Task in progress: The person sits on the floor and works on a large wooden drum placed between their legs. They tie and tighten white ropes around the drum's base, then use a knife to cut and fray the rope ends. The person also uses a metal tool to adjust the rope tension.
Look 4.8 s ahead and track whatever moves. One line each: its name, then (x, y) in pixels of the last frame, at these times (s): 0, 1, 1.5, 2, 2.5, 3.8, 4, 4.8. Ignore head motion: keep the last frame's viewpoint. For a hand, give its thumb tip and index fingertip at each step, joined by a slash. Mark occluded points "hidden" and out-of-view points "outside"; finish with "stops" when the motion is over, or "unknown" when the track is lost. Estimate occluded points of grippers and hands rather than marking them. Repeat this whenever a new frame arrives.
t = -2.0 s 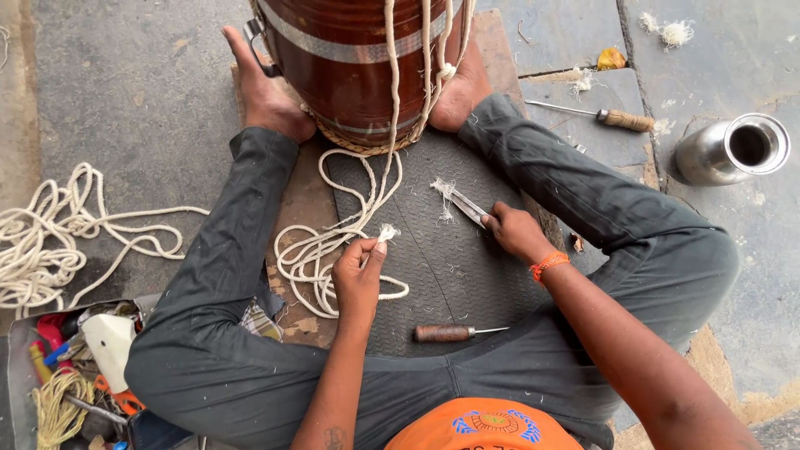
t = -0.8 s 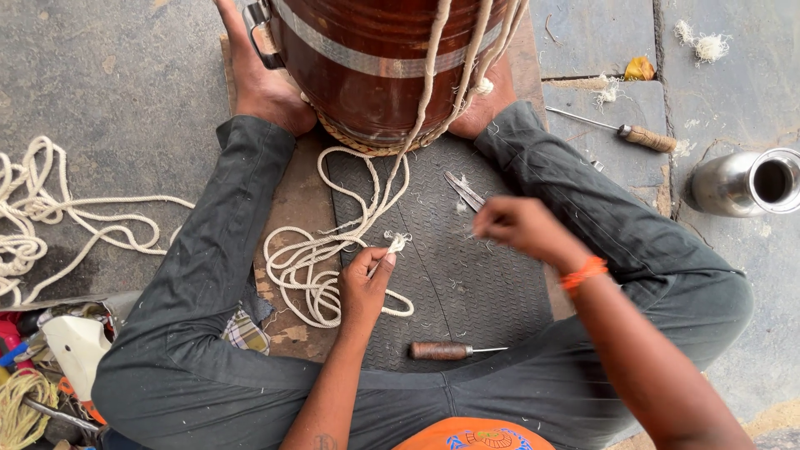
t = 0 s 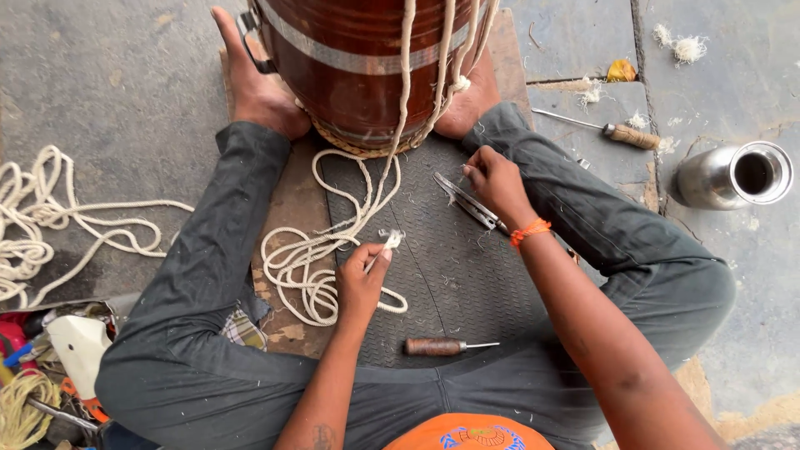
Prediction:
white rope: (335, 240) (325, 244) (314, 267) (328, 324) (310, 364) (189, 318) (190, 286) (256, 277)
left hand: (389, 256)/(385, 253) (399, 271)/(398, 262) (304, 326)/(305, 317) (291, 340)/(290, 324) (356, 415)/(354, 390) outside outside (279, 352)/(284, 343)
right hand: (468, 173)/(474, 173) (542, 178)/(543, 141) (585, 212)/(562, 201) (546, 274)/(517, 251) (380, 398)/(389, 389) (406, 327)/(449, 284) (378, 385)/(409, 333) (334, 358)/(333, 347)

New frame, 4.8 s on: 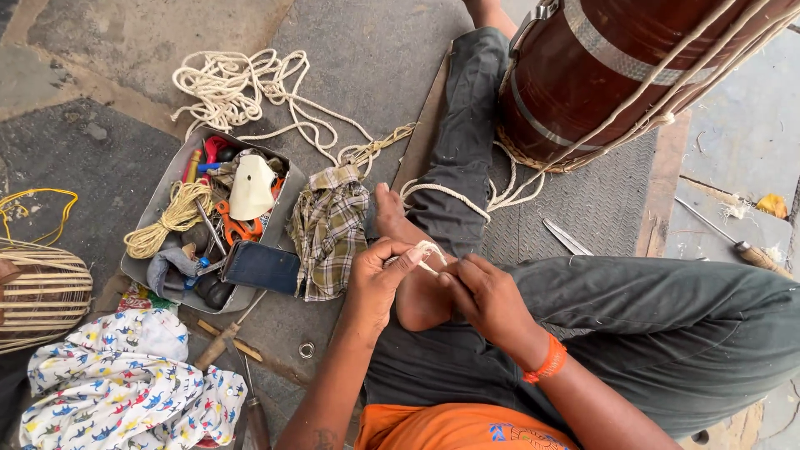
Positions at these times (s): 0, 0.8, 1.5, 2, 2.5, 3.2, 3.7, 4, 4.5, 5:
white rope: (438, 190) (488, 218) (467, 188) (447, 172) (390, 198) (389, 188) (399, 183) (405, 184) (401, 179) (397, 219)
left hand: (416, 252)/(419, 250) (495, 247)/(494, 250) (432, 260)/(429, 262) (416, 251)/(418, 247) (413, 230)/(418, 234) (416, 231)/(409, 229) (426, 235)/(431, 234) (443, 256)/(446, 256) (419, 246)/(423, 249) (382, 238)/(380, 252)
right hand: (449, 282)/(450, 275) (472, 296)/(464, 280) (471, 273)/(472, 272) (395, 302)/(402, 226) (387, 213)/(382, 166) (373, 200)/(383, 140) (415, 183)/(409, 161) (479, 246)/(476, 240) (404, 262)/(401, 206) (384, 202)/(385, 151)

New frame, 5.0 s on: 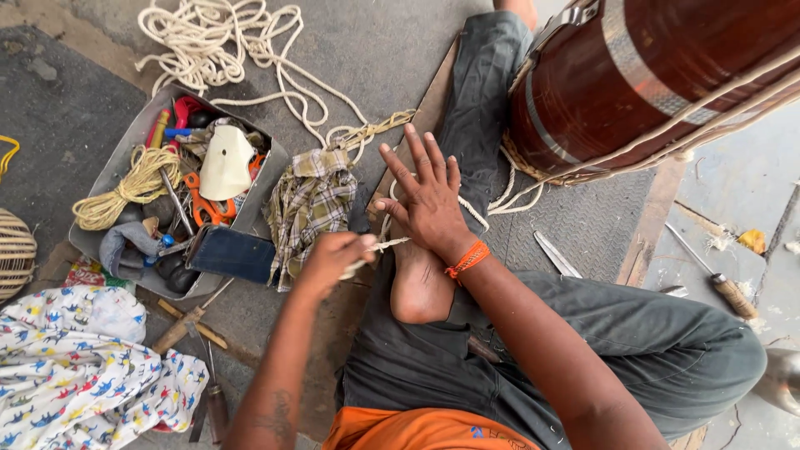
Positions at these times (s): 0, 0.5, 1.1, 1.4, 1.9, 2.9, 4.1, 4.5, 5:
white rope: (388, 225) (406, 193) (417, 204) (412, 193) (398, 181) (382, 207) (398, 214) (397, 179) (407, 186)
left hand: (368, 241)/(364, 254) (410, 256)/(402, 252) (422, 261)/(422, 258) (440, 265)/(440, 262) (412, 250)/(413, 251) (378, 235)/(374, 239) (391, 253)/(388, 242) (401, 287)/(403, 272) (433, 272)/(440, 271)
right hand: (376, 208)/(384, 153) (388, 218)/(402, 164) (473, 213)/(451, 202) (469, 256)/(463, 255) (398, 259)/(395, 209) (376, 187)/(401, 126) (384, 227)/(407, 160) (431, 284)/(441, 281) (504, 247)/(497, 251)

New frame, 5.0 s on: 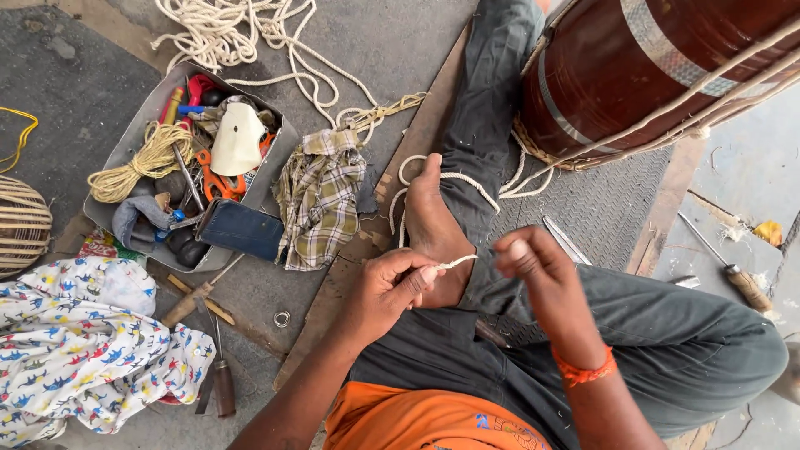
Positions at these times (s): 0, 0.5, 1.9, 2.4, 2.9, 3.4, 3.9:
left hand: (432, 272)/(440, 272) (445, 282)/(453, 283) (437, 271)/(438, 276) (441, 270)/(441, 270) (435, 262)/(438, 263) (430, 261)/(430, 263) (437, 263)/(441, 261)
right hand: (506, 248)/(498, 251) (461, 281)/(459, 274) (458, 280)/(455, 274) (458, 271)/(457, 264) (455, 271)/(456, 267) (446, 282)/(451, 276) (454, 270)/(451, 265)

